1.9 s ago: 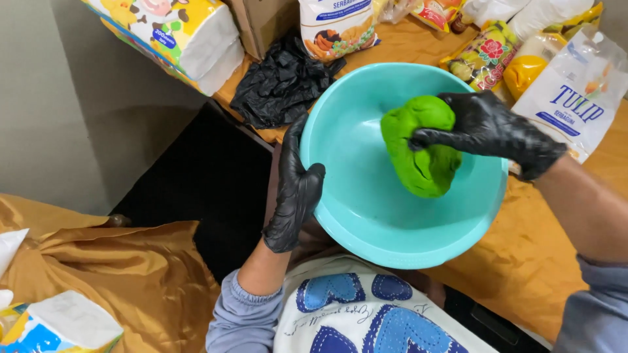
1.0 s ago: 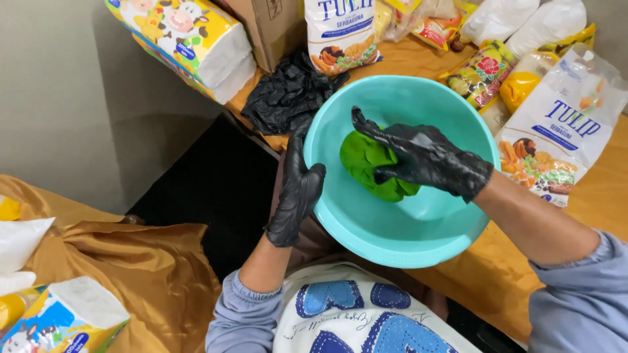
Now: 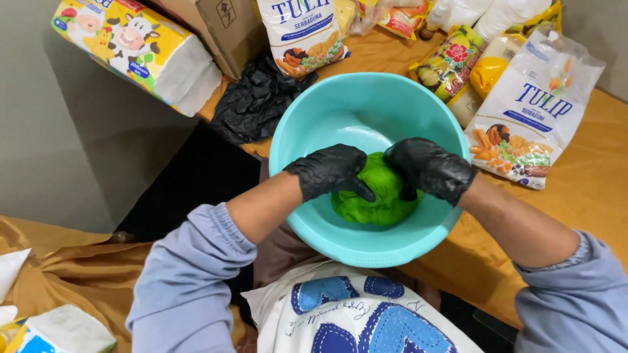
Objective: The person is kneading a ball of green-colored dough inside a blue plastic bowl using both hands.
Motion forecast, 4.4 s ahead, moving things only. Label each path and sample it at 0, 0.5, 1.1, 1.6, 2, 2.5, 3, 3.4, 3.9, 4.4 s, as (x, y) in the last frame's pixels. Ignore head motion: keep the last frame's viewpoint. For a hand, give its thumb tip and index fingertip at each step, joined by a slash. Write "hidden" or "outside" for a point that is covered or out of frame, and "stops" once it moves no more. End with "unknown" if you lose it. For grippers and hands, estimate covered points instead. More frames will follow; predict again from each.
green dough ball: (377, 191) (380, 187) (365, 153) (362, 148) (356, 157) (359, 151) (359, 147) (367, 138) (358, 150) (361, 140)
left hand: (376, 200)/(353, 175) (370, 177)/(348, 155) (371, 171)/(365, 134) (366, 152)/(337, 119) (369, 162)/(349, 134) (364, 170)/(347, 140) (349, 145)/(348, 130) (366, 154)/(333, 118) (362, 169)/(334, 125) (371, 160)/(355, 93)
right hand: (386, 169)/(374, 158) (389, 158)/(378, 140) (381, 165)/(379, 139) (372, 161)/(367, 111) (338, 139)/(338, 110) (372, 146)/(369, 106) (377, 121)/(378, 120) (382, 149)/(392, 112) (370, 141)/(382, 110) (365, 161)/(368, 111)

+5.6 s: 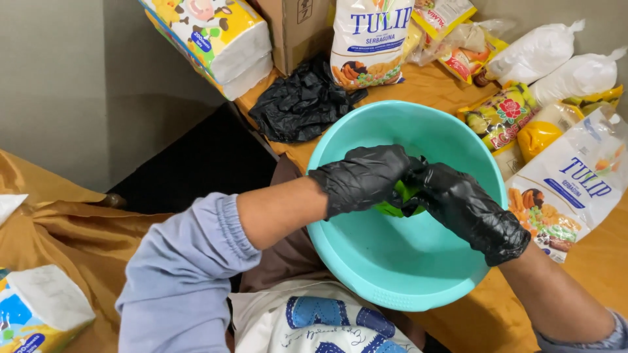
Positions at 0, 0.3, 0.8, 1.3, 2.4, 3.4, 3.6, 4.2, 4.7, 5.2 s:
green dough ball: (398, 188) (401, 185) (398, 182) (401, 176) (388, 178) (402, 183) (398, 185) (392, 189) stops
left hand: (410, 204)/(415, 162) (408, 193)/(400, 163) (395, 150)/(371, 144) (407, 185)/(394, 165) (358, 130)/(370, 136) (393, 200)/(377, 163) (394, 187)/(373, 153) (395, 192)/(388, 169) (399, 192)/(383, 154) (390, 175)/(378, 147)
right hand: (415, 196)/(410, 165) (410, 190)/(403, 156) (429, 168)/(421, 160) (415, 191)/(421, 162) (387, 164)/(395, 146) (404, 213)/(413, 170) (411, 207)/(419, 172) (387, 173)/(397, 137) (414, 193)/(410, 157) (398, 184)/(403, 140)

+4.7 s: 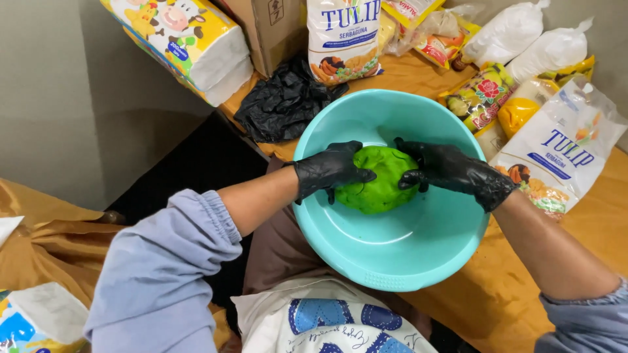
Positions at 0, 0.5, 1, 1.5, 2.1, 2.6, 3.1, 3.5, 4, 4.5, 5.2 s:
green dough ball: (378, 178) (375, 180) (389, 154) (377, 179) (388, 189) (399, 182) (371, 208) (347, 194) (380, 176) (373, 178) (401, 155)
left hand: (385, 182)/(367, 148) (374, 166)/(361, 141) (385, 169)/(354, 124) (367, 172)/(371, 157) (403, 228)/(410, 175) (434, 212)/(434, 172) (371, 239)/(403, 212) (362, 197)/(359, 186) (392, 155)/(386, 147) (368, 255)/(411, 174) (428, 171)/(438, 122)
right hand: (397, 182)/(392, 147) (383, 174)/(384, 132) (398, 176)/(412, 133) (404, 215)/(398, 180) (453, 153)/(457, 148) (453, 165)/(459, 151) (458, 167)/(458, 156) (460, 167)/(457, 156) (461, 171)/(459, 158) (454, 174)/(460, 160) (452, 177)/(456, 163)

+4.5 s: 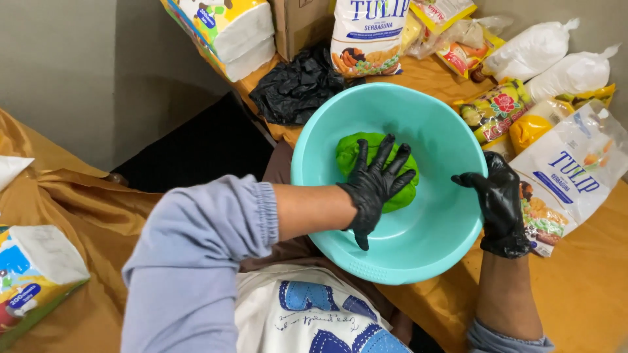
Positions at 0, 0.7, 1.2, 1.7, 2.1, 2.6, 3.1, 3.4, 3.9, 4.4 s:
green dough ball: (377, 172) (409, 152) (368, 178) (363, 186) (356, 186) (390, 177) (344, 193) (344, 187) (376, 170) (366, 172)
left hand: (362, 247)/(415, 173) (433, 170)/(450, 124) (349, 149)/(353, 144) (319, 137)/(310, 101) (323, 144)/(325, 116) (331, 141)/(327, 114) (328, 150)/(333, 115) (322, 145)/(333, 132) (315, 156)/(323, 116) (313, 149)/(321, 113)
right hand: (458, 179)/(466, 166) (456, 181)/(462, 168) (455, 180)/(457, 173) (382, 225)/(351, 165) (335, 229)/(322, 175) (376, 176)/(403, 132) (350, 237)/(331, 174) (324, 209)/(322, 146) (396, 148)/(401, 135) (341, 141)/(358, 120)

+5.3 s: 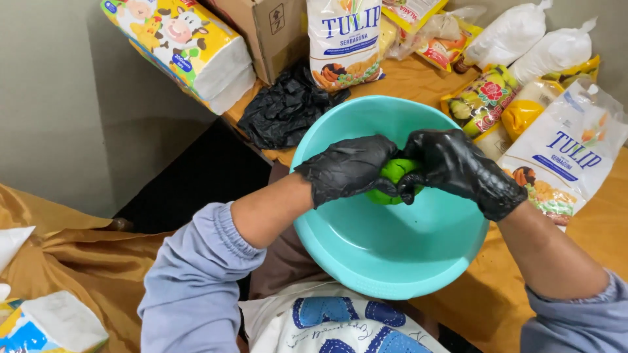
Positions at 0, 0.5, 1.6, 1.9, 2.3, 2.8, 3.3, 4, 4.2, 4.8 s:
green dough ball: (392, 179) (386, 171) (385, 172) (391, 159) (384, 168) (379, 165) (381, 166) (403, 145) (387, 163) (386, 162)
left hand: (412, 184)/(388, 159) (384, 151)/(361, 151) (375, 149)/(356, 135) (375, 190)/(373, 159) (381, 164)/(366, 139) (355, 155)/(346, 137) (382, 160)/(377, 140) (383, 163)/(365, 147) (394, 165)/(358, 167) (387, 164)/(362, 161)
right hand: (400, 186)/(407, 159) (405, 153)/(402, 146) (398, 162)/(404, 145) (407, 182)/(416, 154) (387, 155)/(390, 135) (406, 172)/(409, 143) (393, 169)/(399, 143) (408, 170)/(440, 125) (390, 197)/(418, 159) (393, 175)/(401, 133)

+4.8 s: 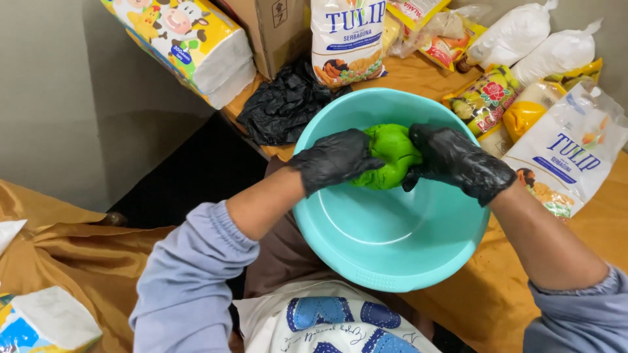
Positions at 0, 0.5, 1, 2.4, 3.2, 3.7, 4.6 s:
green dough ball: (387, 157) (383, 160) (379, 156) (376, 163) (386, 156) (384, 168) (383, 174)
left hand: (388, 158)/(363, 156) (377, 169)/(371, 129) (362, 134)/(342, 136) (382, 141)/(369, 126) (391, 155)/(365, 131) (372, 182)/(372, 121) (390, 159)/(387, 146)
right hand: (394, 170)/(403, 128) (381, 156)/(382, 114) (407, 137)/(410, 156) (385, 168)/(387, 126) (390, 160)/(396, 126) (379, 166)/(378, 137) (404, 165)/(401, 156)

